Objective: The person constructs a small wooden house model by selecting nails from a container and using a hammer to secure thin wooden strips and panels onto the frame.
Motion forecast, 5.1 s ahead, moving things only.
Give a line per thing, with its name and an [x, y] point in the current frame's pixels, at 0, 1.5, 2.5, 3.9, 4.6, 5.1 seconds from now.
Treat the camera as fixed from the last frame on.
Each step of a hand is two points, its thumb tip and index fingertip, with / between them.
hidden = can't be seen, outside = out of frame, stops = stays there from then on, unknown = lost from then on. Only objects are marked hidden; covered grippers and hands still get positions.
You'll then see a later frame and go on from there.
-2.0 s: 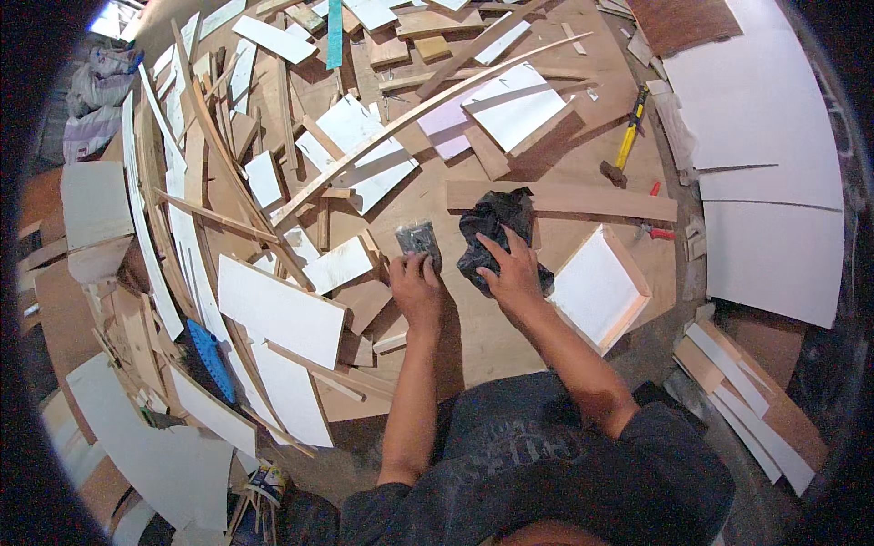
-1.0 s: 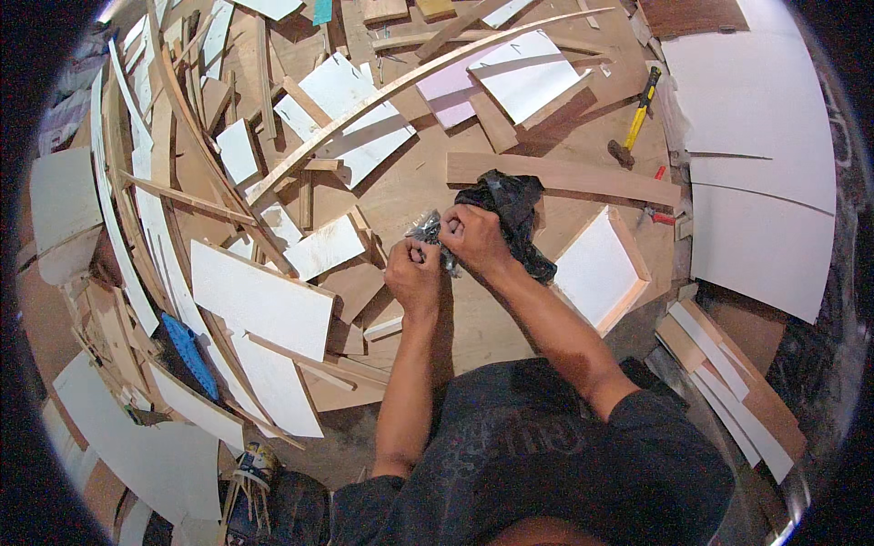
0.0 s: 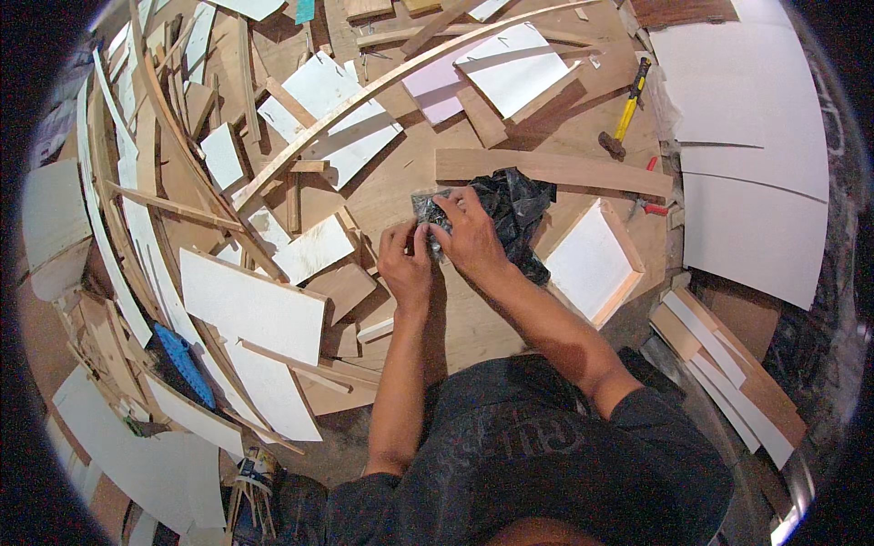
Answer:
handful of nails: hidden hidden hidden [434, 263] [405, 386] [355, 469]
left hand: [419, 228]/[415, 222] [409, 221]/[408, 221] [409, 227]/[409, 226] [409, 230]/[449, 224] [380, 360]/[420, 354] [327, 461]/[347, 453]
right hand: [435, 226]/[440, 200] [433, 231]/[439, 213] [434, 225]/[439, 209] [434, 275]/[432, 254] [437, 409]/[438, 398] [406, 458]/[404, 445]

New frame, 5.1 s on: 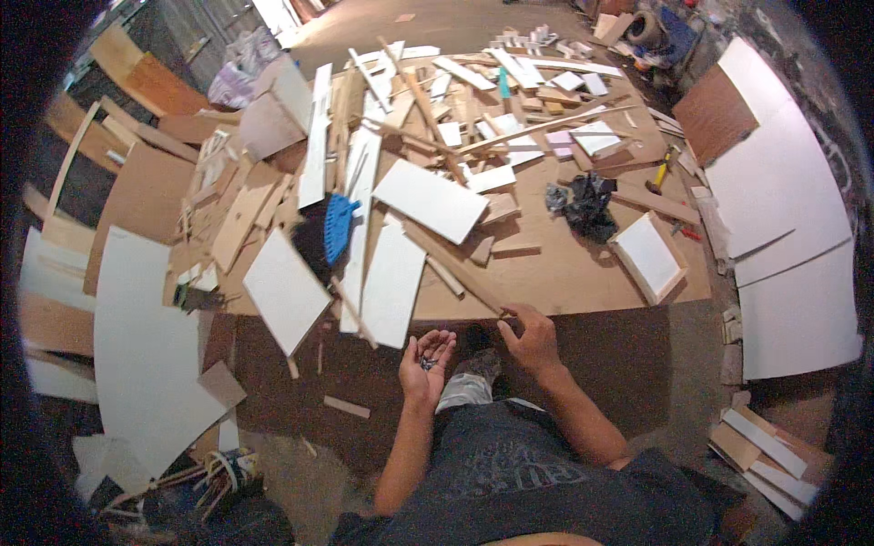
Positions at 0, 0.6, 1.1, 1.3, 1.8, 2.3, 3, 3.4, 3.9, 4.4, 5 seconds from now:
handful of nails: [427, 363] [308, 452] [233, 448] [200, 414] [152, 342] [147, 300] [152, 259] [167, 247] [213, 234] [214, 233] [208, 228]
left hand: [408, 337]/[435, 333] [293, 435]/[301, 429] [223, 435]/[229, 430] [193, 403]/[197, 398] [150, 332]/[153, 329] [151, 291]/[152, 291] [158, 250]/[158, 252] [174, 234]/[174, 241] [219, 225]/[222, 233] [216, 226]/[226, 227] [204, 220]/[208, 222]
right hand: [500, 326]/[505, 308] [320, 419]/[317, 406] [222, 418]/[219, 411] [195, 384]/[194, 377] [158, 319]/[158, 313] [150, 297]/[152, 290] [160, 266]/[165, 262] [168, 252]/[176, 251] [204, 241]/[208, 241] [199, 247]/[202, 246] [215, 241]/[219, 242]

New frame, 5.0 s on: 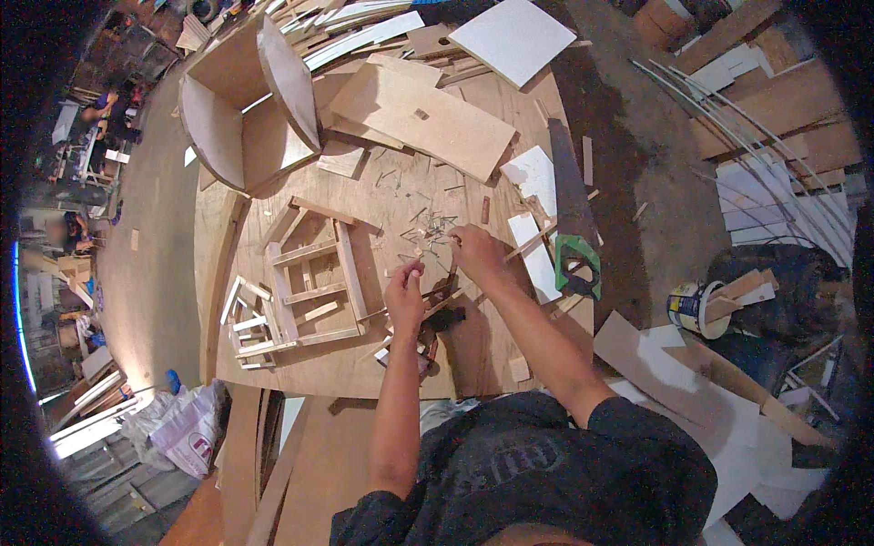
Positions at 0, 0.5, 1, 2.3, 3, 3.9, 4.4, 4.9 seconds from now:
left hand: [415, 271]/[417, 261] [416, 289]/[423, 280] [403, 287]/[411, 279] [402, 308]/[405, 295] [360, 377]/[361, 371] [300, 352]/[301, 345] [317, 351]/[317, 344] [369, 326]/[369, 314]
right hand: [454, 242]/[453, 235] [478, 225]/[487, 222] [462, 247]/[469, 240] [438, 289]/[446, 281] [364, 386]/[373, 379] [341, 359]/[347, 357] [364, 342]/[374, 338] [392, 314]/[398, 300]

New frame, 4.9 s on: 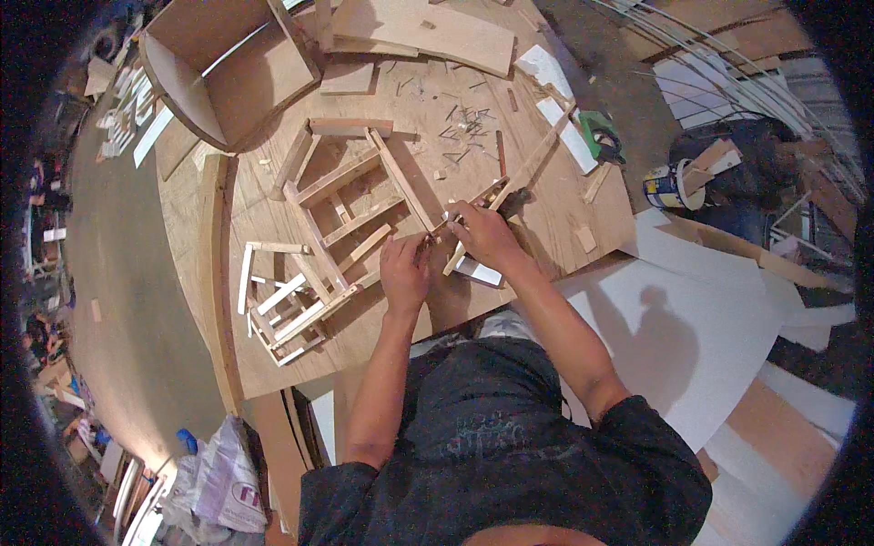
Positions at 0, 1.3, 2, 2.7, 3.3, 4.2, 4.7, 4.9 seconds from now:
larger wooden house frame: [354, 199] [354, 199] [354, 199] [354, 199] [354, 199] [354, 189] [345, 187] [339, 182]
short thin wooden strip: [470, 206] [459, 222] [463, 200] [472, 180] [458, 179] stops
left hand: [426, 249]/[424, 234] [426, 253]/[425, 244] [429, 247]/[428, 231] [432, 233]/[427, 220] [411, 260]/[402, 249] [371, 279]/[348, 253] [336, 273]/[325, 262] [325, 266]/[313, 255]
right hand: [452, 224]/[453, 207] [458, 242]/[457, 226] [454, 233]/[448, 212] [473, 224]/[465, 195] [458, 240]/[445, 212] [430, 210]/[435, 204] [432, 189]/[435, 184] [425, 223]/[424, 211]

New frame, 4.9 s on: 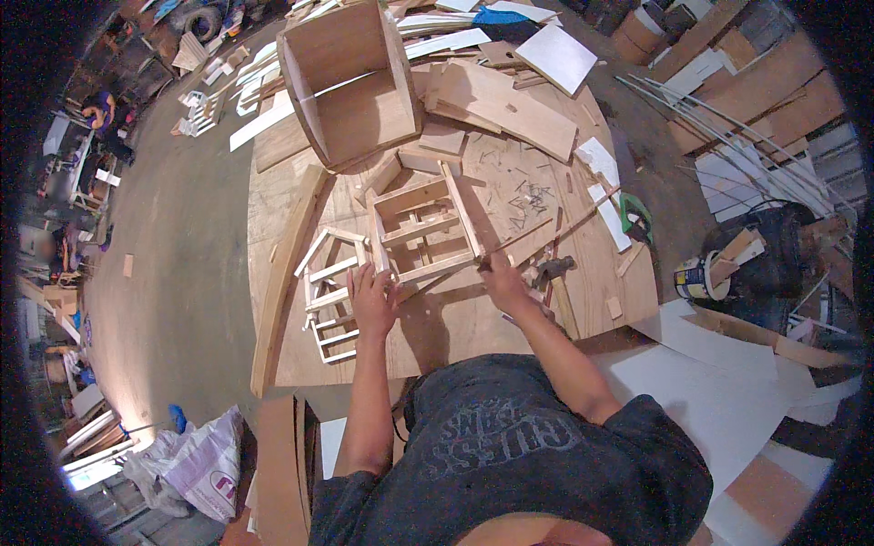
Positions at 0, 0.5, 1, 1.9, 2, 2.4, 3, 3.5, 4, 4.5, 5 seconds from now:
left hand: [395, 287]/[388, 274] [402, 278]/[394, 266] [405, 298]/[400, 287] [403, 280]/[397, 268] [402, 279]/[396, 268] [406, 271]/[399, 258] [414, 279]/[411, 258] [399, 302]/[394, 279] [395, 274]/[394, 262] [424, 280]/[421, 262] [472, 269]/[474, 257]
right hand: [485, 272]/[486, 262] [448, 304]/[448, 295] [475, 308]/[478, 302] [454, 278]/[457, 271] [450, 281]/[453, 273] [434, 277]/[439, 275] [465, 315]/[470, 311] [466, 285]/[471, 276] [467, 256]/[473, 243] [479, 264]/[483, 257] [479, 262]/[481, 258]

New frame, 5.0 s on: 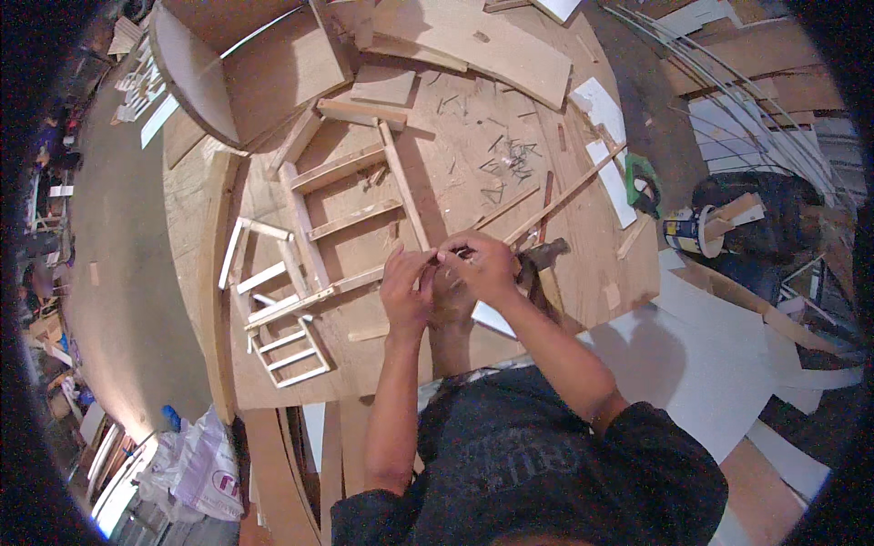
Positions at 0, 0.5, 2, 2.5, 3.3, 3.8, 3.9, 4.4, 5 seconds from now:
short thin wooden strip: [505, 209] [485, 223] [456, 250] stops
left hand: [433, 266]/[434, 253] [428, 253]/[430, 243] [413, 266]/[408, 259] [414, 265]/[410, 258] [420, 264]/[420, 255] [420, 265]/[420, 254] [421, 265]/[422, 254] [425, 265]/[426, 256] [423, 267]/[428, 258]
right hand: [442, 254]/[444, 248] [492, 225]/[490, 210] [464, 253]/[462, 243] [458, 255]/[453, 243] stops

